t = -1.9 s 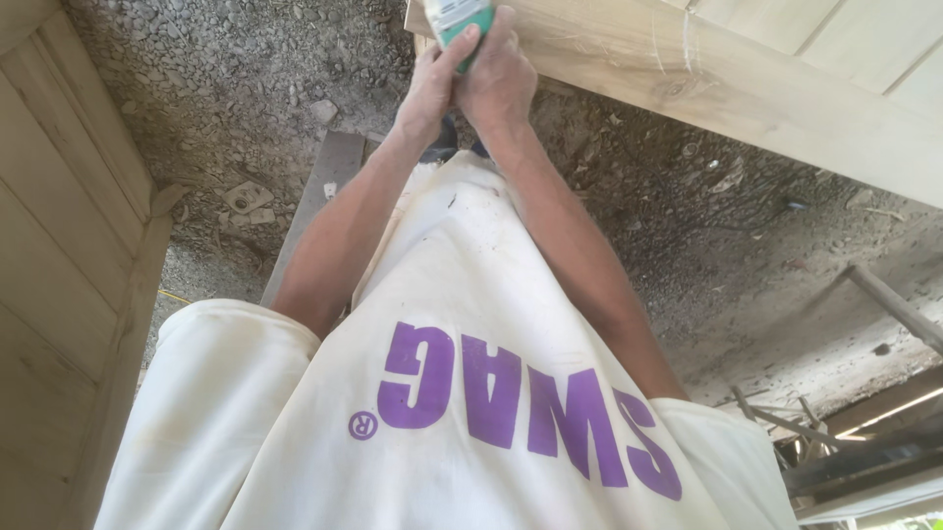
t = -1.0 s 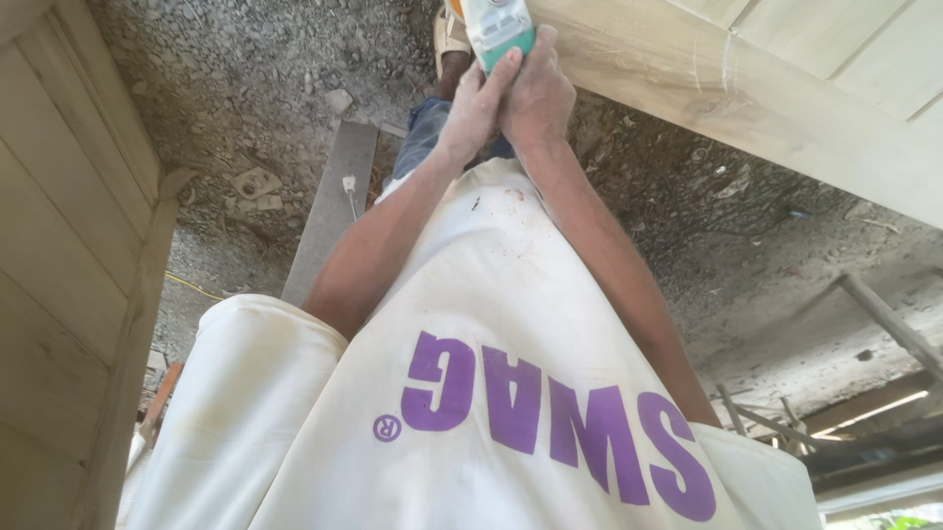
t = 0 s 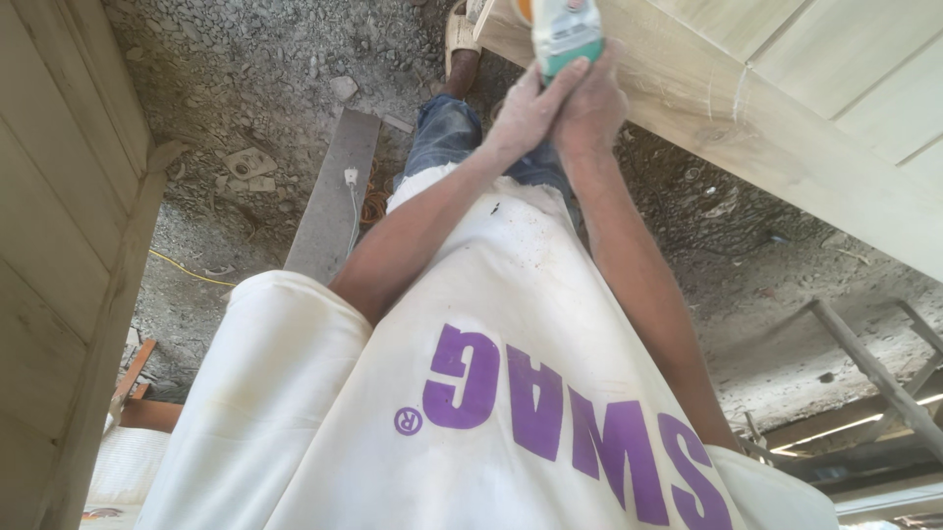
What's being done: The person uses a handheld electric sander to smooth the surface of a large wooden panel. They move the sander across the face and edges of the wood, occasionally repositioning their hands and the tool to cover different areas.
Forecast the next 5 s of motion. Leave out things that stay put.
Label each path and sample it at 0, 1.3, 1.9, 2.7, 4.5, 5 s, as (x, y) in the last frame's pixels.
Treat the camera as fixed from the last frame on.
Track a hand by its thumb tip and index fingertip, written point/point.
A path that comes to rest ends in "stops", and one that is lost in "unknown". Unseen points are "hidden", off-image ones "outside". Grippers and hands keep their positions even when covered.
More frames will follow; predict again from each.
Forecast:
teal and white electric sander: (570, 50) (664, 159) (753, 196) (696, 165) (776, 211) (632, 134)
left hand: (576, 67)/(566, 59) (676, 175)/(652, 158) (770, 220)/(729, 193) (715, 188)/(682, 169) (634, 87)/(609, 25) (585, 46)/outside
right hand: (558, 55)/(587, 53) (655, 155)/(679, 163) (738, 188)/(755, 200) (671, 165)/(700, 171) (740, 218)/(799, 224) (615, 155)/(678, 136)

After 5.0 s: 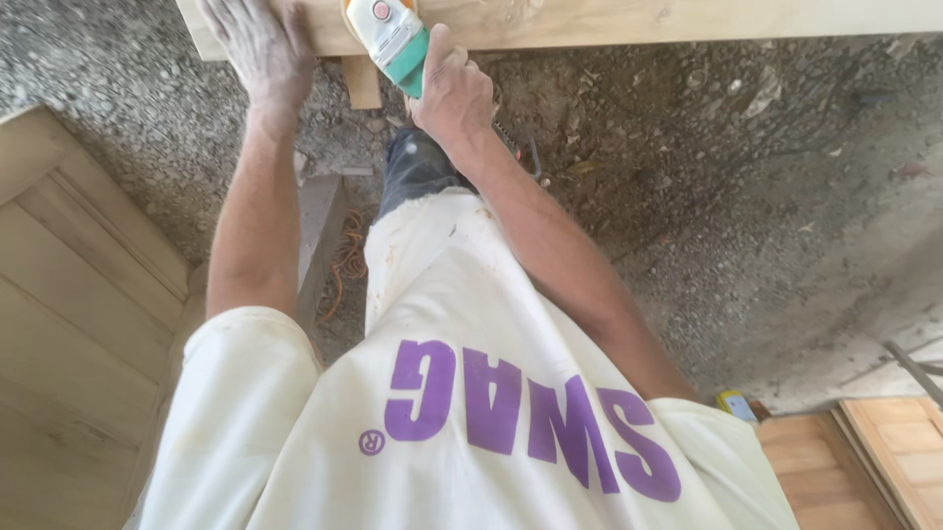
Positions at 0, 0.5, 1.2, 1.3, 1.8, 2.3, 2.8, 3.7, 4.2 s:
teal and white electric sander: (407, 57) (594, 50) (368, 12) (360, 10) (478, 1) outside outside (620, 18) (674, 29)
right hand: (418, 89)/(450, 31) (558, 72)/(616, 48) (375, 30)/(408, 4) (369, 33)/outside (456, 15)/outside (370, 14)/outside (461, 21)/outside (594, 25)/(655, 25) (642, 27)/(701, 38)

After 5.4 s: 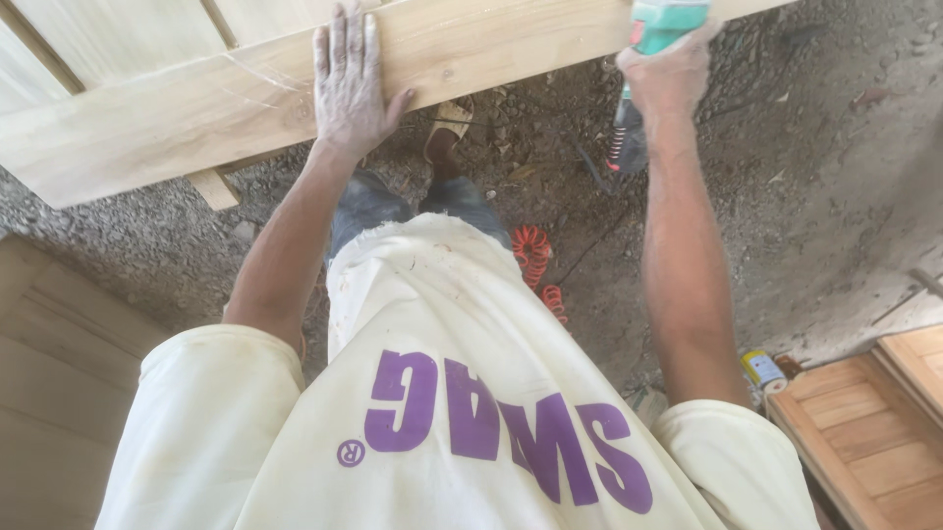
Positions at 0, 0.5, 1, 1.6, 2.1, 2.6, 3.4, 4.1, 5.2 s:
teal and white electric sander: (667, 19) (711, 2) (429, 101) (653, 27) (621, 45) (654, 6) (666, 61) (389, 130) (458, 96)
left hand: (412, 89)/(364, 17) (593, 88)/(569, 27) (433, 111)/(447, 97) (668, 38)/(656, 54) (643, 57)/(632, 59) (667, 18)/(649, 38) (684, 71)/(657, 81) (382, 147)/(410, 135) (455, 115)/(471, 118)
right hand: (637, 54)/(720, 17) (670, 32)/(735, 9) (436, 115)/(463, 90) (633, 43)/(667, 41) (607, 61)/(659, 44) (628, 21)/(652, 28) (638, 69)/(680, 72) (395, 146)/(419, 122) (452, 108)/(487, 97)

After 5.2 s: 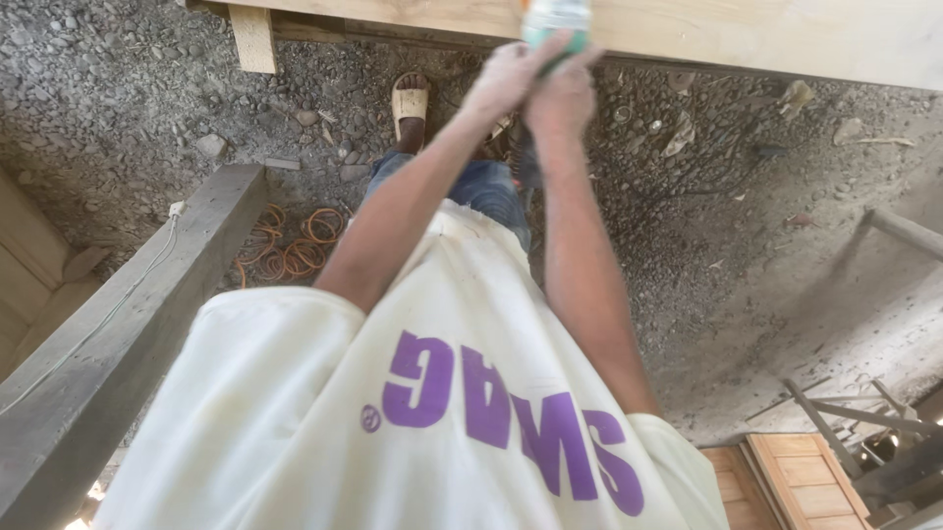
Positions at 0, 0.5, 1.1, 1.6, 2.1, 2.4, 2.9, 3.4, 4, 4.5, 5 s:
teal and white electric sander: (556, 37) outside (668, 41) (778, 79) (862, 85) (899, 95) (876, 79) (625, 56) (665, 71) (676, 66) (486, 38)
left hand: (563, 42)/(553, 68) (416, 1)/(444, 19) (680, 47)/(653, 61) (800, 82)/(752, 94) (894, 93)/(827, 115) (935, 106)/(852, 123) (903, 93)/(835, 119) (641, 55)/(627, 69) (679, 72)/(653, 88) (691, 73)/(653, 91) (493, 41)/(506, 48)
right hand: (542, 49)/(575, 55) (423, 20)/(465, 1) (639, 53)/(695, 55) (752, 81)/(795, 90) (839, 88)/(864, 101) (892, 92)/(882, 107) (853, 77)/(847, 95) (608, 76)/(648, 60) (645, 80)/(680, 79) (650, 72)/(689, 80) (482, 74)/(529, 34)

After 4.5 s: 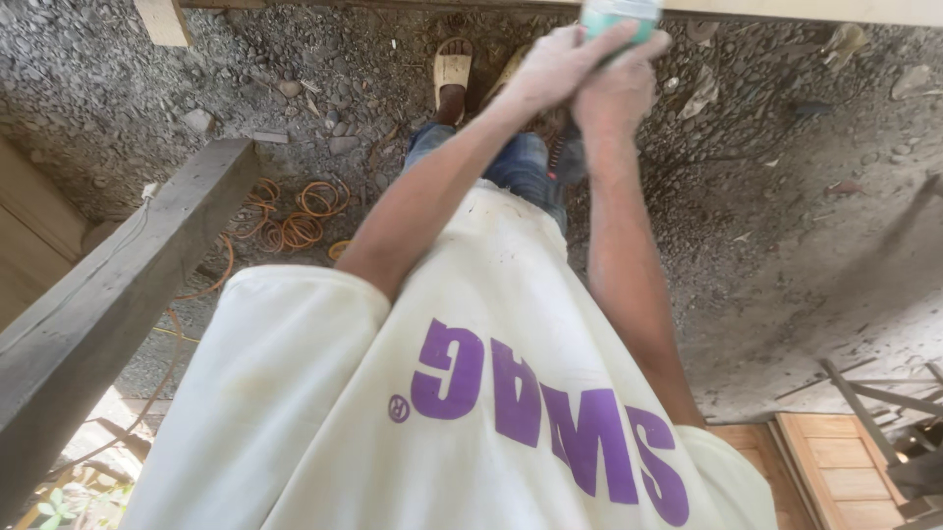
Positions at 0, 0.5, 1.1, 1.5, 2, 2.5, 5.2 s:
teal and white electric sander: (619, 24) (385, 2) (381, 6) (509, 30) (679, 55) (801, 57) outside
left hand: (625, 32)/(601, 53) (379, 6)/(416, 12) (377, 15)/(417, 15) (508, 30)/(521, 29) (691, 58)/(681, 62) (822, 64)/(781, 65) unknown
right hand: (590, 31)/(638, 39) (394, 43)/outside (392, 38)/outside (494, 52)/(552, 22) (657, 64)/(711, 56) (773, 61)/(816, 67) outside

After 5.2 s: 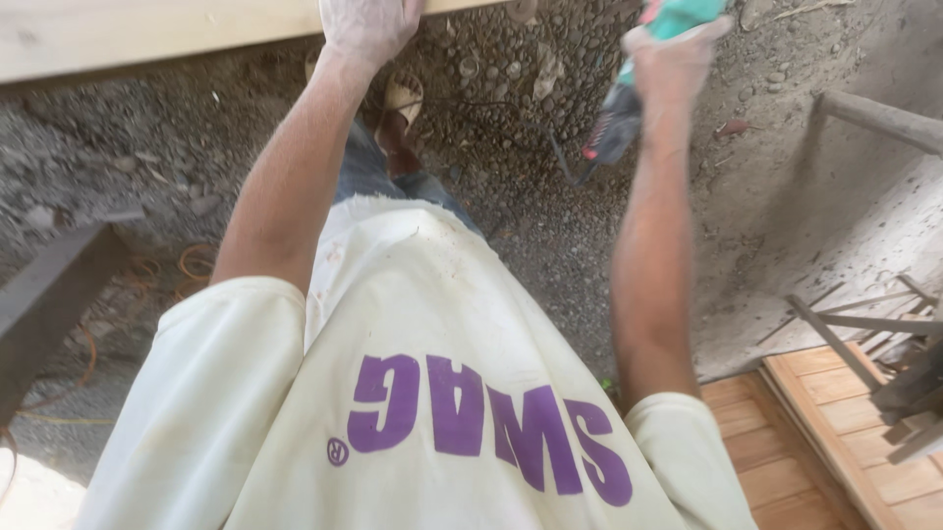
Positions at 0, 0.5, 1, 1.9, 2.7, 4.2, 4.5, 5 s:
teal and white electric sander: (678, 21) (472, 51) (627, 52) (665, 22) outside outside outside outside
right hand: (643, 39)/(705, 14) (452, 77)/(516, 47) (593, 52)/(648, 34) (628, 43)/(691, 34) outside outside outside outside

